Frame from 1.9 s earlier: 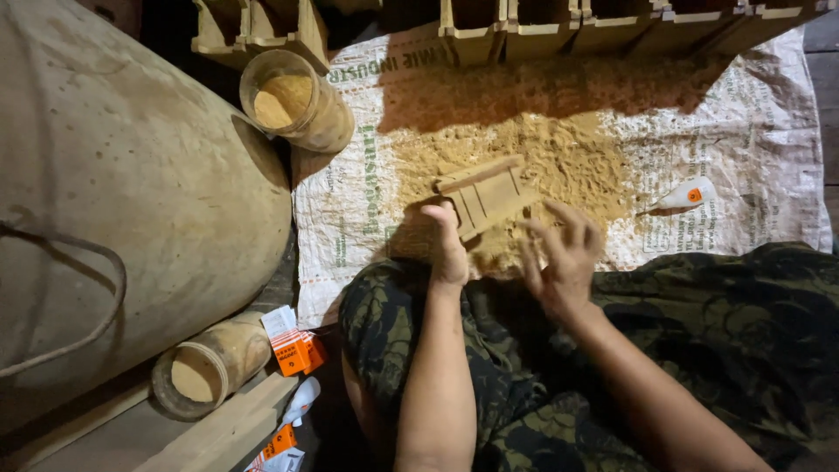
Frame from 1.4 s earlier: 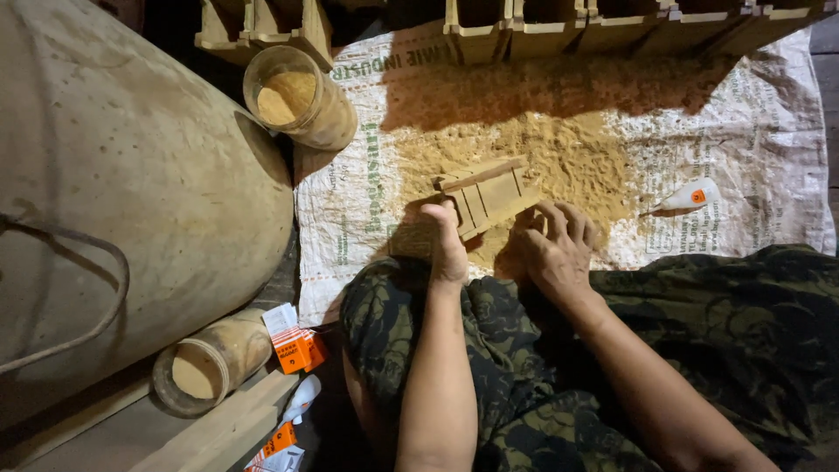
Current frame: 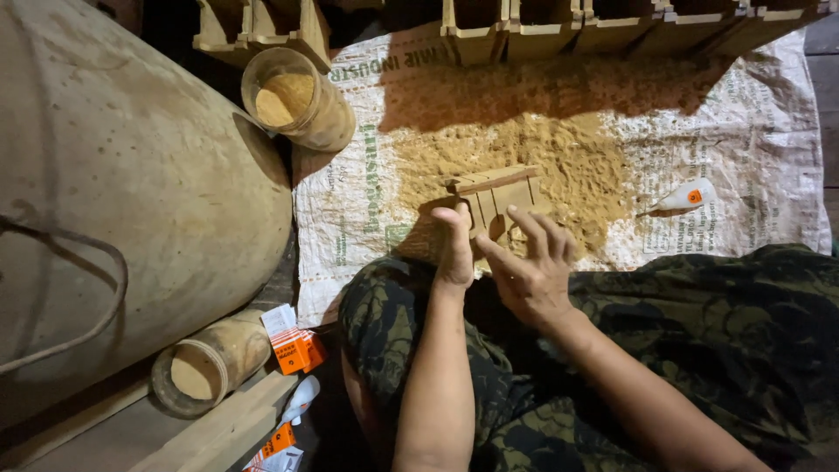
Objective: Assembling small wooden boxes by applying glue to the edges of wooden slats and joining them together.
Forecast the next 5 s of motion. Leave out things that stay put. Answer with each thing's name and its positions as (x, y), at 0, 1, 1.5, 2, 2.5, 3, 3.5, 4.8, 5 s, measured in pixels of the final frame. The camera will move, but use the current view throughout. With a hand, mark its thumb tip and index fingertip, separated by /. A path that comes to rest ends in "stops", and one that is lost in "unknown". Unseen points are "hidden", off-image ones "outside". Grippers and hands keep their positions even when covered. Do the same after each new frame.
left hand: (436, 213)/(463, 201) (439, 206)/(460, 195) (436, 202)/(467, 228) (440, 213)/(473, 200) (433, 206)/(473, 189) (431, 211)/(470, 230) (441, 208)/(487, 225) (424, 219)/(458, 202) (432, 206)/(474, 229)
right hand: (491, 252)/(481, 241) (527, 223)/(530, 228) (503, 243)/(495, 234) (498, 255)/(483, 245) (506, 249)/(498, 225) (523, 251)/(507, 235) (489, 264)/(490, 233) (506, 255)/(512, 219) (487, 272)/(487, 249)

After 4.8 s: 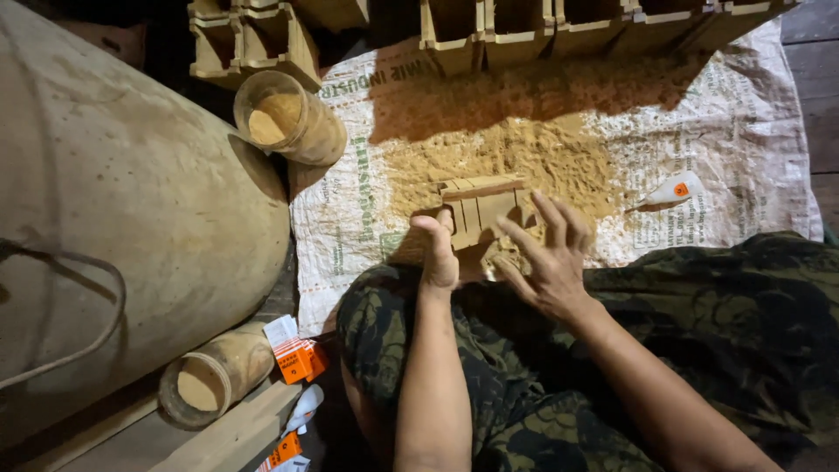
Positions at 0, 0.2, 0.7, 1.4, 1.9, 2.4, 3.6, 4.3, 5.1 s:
small slotted wooden box: (484, 210) (481, 211) (482, 210) (490, 216) (458, 202) (480, 215) (468, 208) (485, 214) (492, 215)
left hand: (416, 226)/(450, 208) (420, 212)/(463, 233) (408, 217)/(446, 232) (415, 213)/(440, 237) (391, 214)/(423, 234) (409, 211)/(436, 237) (401, 214)/(426, 234) (419, 216)/(442, 236) (429, 211)/(452, 202)
right hand: (493, 256)/(497, 221) (477, 274)/(475, 252) (525, 254)/(530, 249) (537, 227)/(542, 213) (522, 248)/(522, 233) (542, 228)/(543, 222) (514, 244)/(518, 247) (512, 237)/(529, 213) (510, 242)/(532, 221)

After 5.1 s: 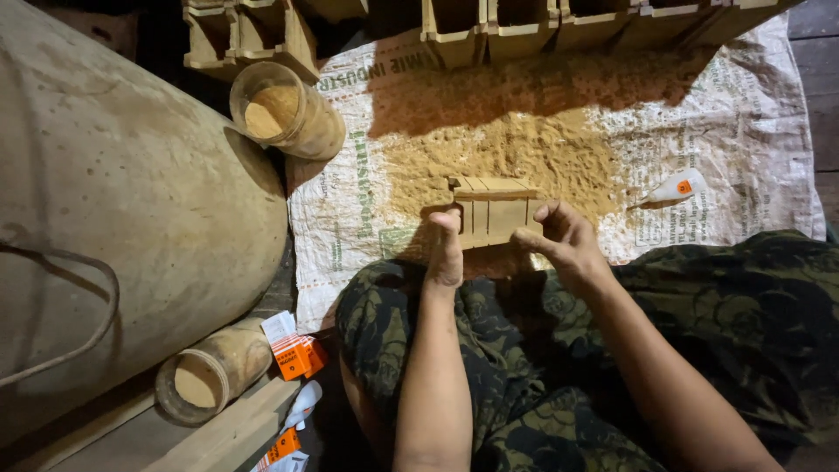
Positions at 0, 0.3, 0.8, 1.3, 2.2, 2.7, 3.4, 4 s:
white glue bottle with orange label: (676, 186) (676, 186) (676, 186) (676, 186) (676, 186) (676, 186) (681, 187) (748, 116)
left hand: (431, 209)/(454, 200) (435, 212)/(454, 202) (430, 219)/(456, 203) (429, 213)/(452, 201) (433, 212)/(456, 203) (426, 224)/(438, 204) (417, 221)/(431, 200) (416, 222)/(438, 204)
right hand: (513, 241)/(535, 220) (519, 246)/(536, 218) (518, 250)/(538, 221) (530, 248)/(537, 215) (522, 246)/(543, 203) (658, 218)/(648, 182) (665, 182)/(682, 181) (764, 101)/(763, 107)

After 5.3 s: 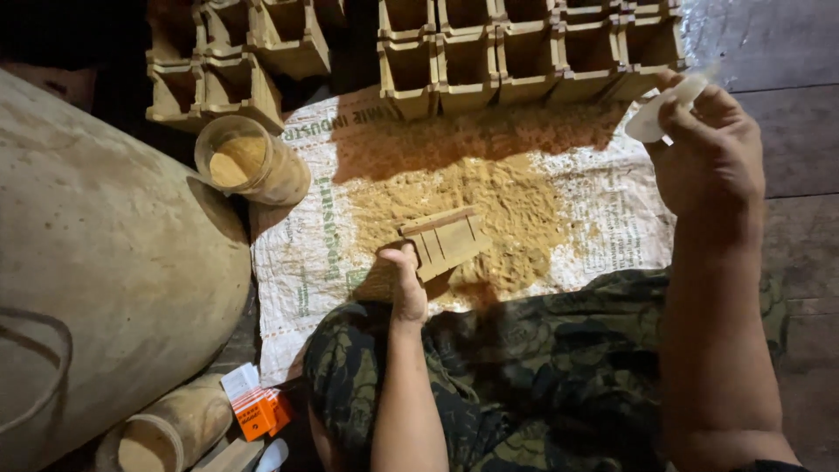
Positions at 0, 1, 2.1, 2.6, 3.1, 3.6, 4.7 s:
white glue bottle with orange label: (666, 108) (500, 253) (449, 293) (451, 293) (451, 295) (459, 292) (469, 289)
left hand: (385, 257)/(404, 240) (382, 252)/(412, 236) (392, 250)/(436, 240) (392, 252)/(430, 232) (396, 256)/(430, 234) (404, 253)/(439, 239) (397, 256)/(432, 235)
right hand: (665, 102)/(662, 79) (499, 271)/(508, 236) (466, 288)/(455, 282) (469, 294)/(453, 283) (466, 297)/(455, 290) (472, 300)/(465, 289) (478, 295)/(470, 286)

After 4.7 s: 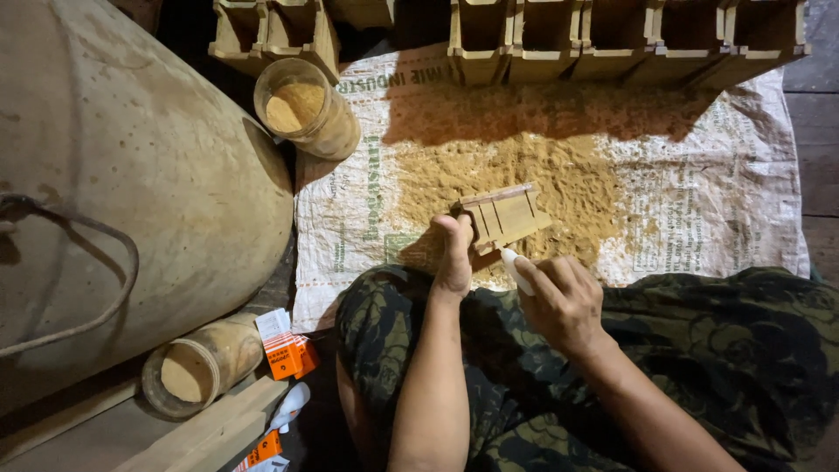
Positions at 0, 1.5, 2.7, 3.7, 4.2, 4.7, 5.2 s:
small slotted wooden box: (503, 218) (502, 219) (468, 205) (455, 225) (493, 238) (495, 233) (498, 228)
white glue bottle with orange label: (518, 270) (555, 253) (632, 221) (655, 219) stops
left hand: (437, 227)/(475, 211) (440, 226)/(480, 214) (509, 241)/(471, 244) (397, 228)/(410, 211) (471, 259)/(466, 255) (494, 244)/(471, 289) (492, 270)/(490, 268)
right hand: (522, 278)/(515, 268) (562, 255)/(556, 250) (624, 228)/(639, 216) (652, 233)/(705, 202) (560, 221)/(570, 201) (582, 219)/(585, 196) (517, 248)/(543, 201)

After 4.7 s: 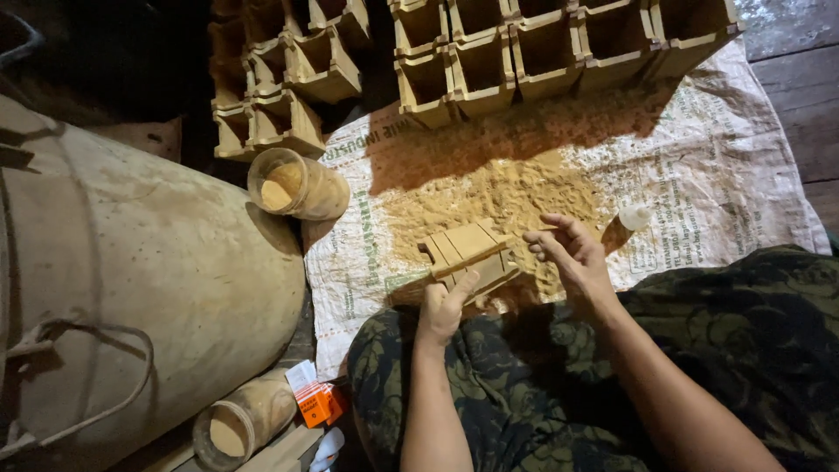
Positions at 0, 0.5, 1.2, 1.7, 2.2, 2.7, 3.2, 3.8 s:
small slotted wooden box: (469, 262) (470, 257) (481, 272) (460, 273) (448, 260) (461, 265) (458, 265) (470, 269)
left hand: (470, 273)/(457, 318) (476, 297)/(473, 295) (489, 321)/(469, 248) (483, 304)/(430, 234) (480, 285)/(424, 229) (481, 298)/(435, 236) (480, 296)/(432, 231) (485, 305)/(451, 236)
right hand: (544, 236)/(545, 213) (485, 275)/(503, 226) (506, 255)/(505, 247) (531, 226)/(530, 215) (550, 239)/(550, 231) (548, 220)/(547, 197) (516, 265)/(501, 261) (495, 247)/(493, 239)

